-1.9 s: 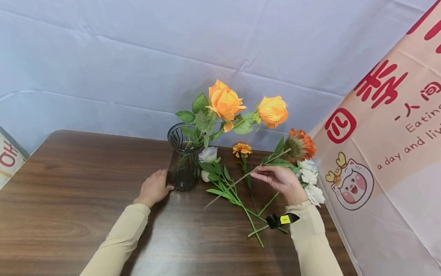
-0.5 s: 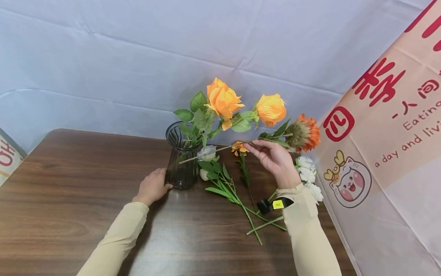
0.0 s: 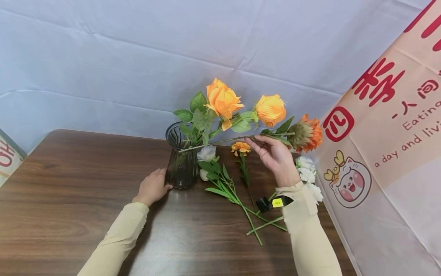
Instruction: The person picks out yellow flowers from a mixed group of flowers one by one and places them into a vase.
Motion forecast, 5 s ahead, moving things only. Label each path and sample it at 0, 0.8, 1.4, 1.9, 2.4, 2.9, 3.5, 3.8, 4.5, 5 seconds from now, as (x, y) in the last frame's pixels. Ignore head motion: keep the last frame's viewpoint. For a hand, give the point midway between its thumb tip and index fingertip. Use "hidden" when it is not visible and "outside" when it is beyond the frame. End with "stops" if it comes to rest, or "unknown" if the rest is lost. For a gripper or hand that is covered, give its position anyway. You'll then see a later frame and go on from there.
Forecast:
dark orange sunflower with large leaves: (302, 135) (307, 134) (307, 133) (309, 129) (310, 125) (308, 120) (302, 118) (300, 116) (296, 115) (290, 111)
right hand: (265, 134) (263, 133) (259, 129) (256, 129) (256, 125) (250, 126) (245, 128) (243, 129) (241, 129) (235, 128)

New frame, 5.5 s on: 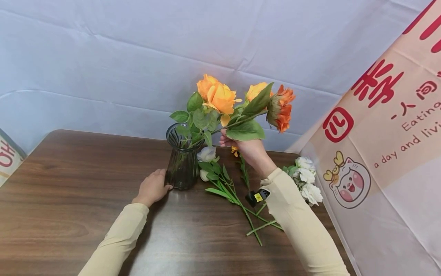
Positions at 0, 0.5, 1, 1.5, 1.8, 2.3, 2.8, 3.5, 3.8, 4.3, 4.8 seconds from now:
dark orange sunflower with large leaves: (278, 110) (269, 110) (257, 111) (253, 113) stops
right hand: (227, 131) (220, 134) (215, 138) (214, 140) (214, 141) (215, 141) (216, 143) (230, 151) (237, 156) (246, 168) (251, 178)

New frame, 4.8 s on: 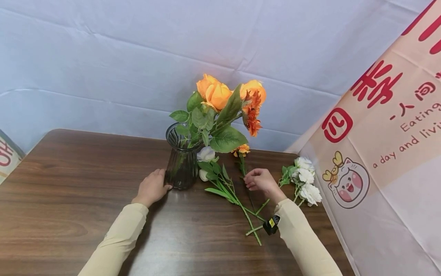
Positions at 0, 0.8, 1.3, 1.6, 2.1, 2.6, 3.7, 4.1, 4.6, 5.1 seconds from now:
small yellow-orange carnation: (242, 151) (242, 151) (242, 151) (242, 152) (242, 152) (242, 151) (246, 144) (246, 142) (245, 138) (245, 135)
right hand: (250, 178) (255, 185) (256, 188) (255, 189) (254, 189) (253, 189) (257, 187) (257, 186) stops

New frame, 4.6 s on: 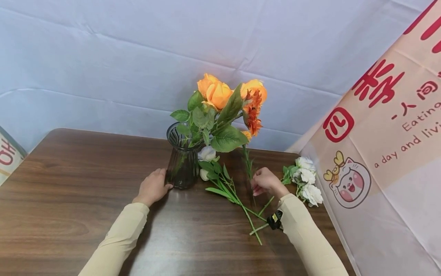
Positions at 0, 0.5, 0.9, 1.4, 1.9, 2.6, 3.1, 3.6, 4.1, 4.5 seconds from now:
small yellow-orange carnation: (246, 137) (245, 135) (245, 132) (259, 128) (269, 128) (274, 139) (284, 143) (291, 146) (296, 146) (300, 145)
right hand: (258, 184) (257, 183) (257, 180) (259, 176) (259, 173) (256, 179) (256, 174) (257, 172) (256, 170) (259, 166)

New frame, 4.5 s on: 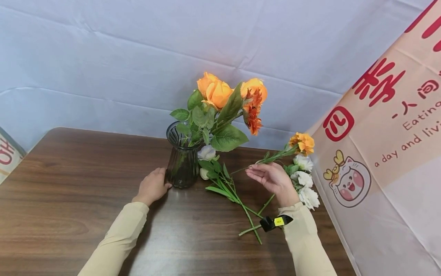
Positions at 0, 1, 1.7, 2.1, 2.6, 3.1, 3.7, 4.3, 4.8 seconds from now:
small yellow-orange carnation: (300, 144) (311, 134) (316, 135) (318, 133) (318, 135) (322, 136) (325, 134) stops
right hand: (259, 166) (265, 149) (268, 140) (268, 135) (269, 134) (273, 132) stops

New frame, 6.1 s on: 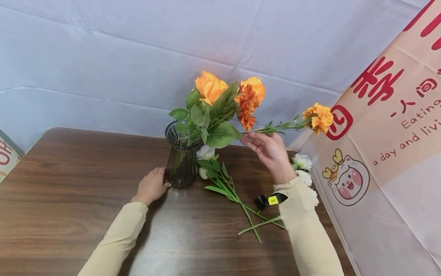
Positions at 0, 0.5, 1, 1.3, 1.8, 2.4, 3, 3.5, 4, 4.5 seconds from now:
small yellow-orange carnation: (317, 119) (315, 116) (305, 115) (299, 116) (294, 116) (288, 112) (280, 105) (267, 100) (263, 98) (263, 98)
right hand: (255, 132) (252, 130) (245, 126) (241, 126) (235, 131) (227, 135) (221, 135) (218, 137) (209, 131) (211, 132)

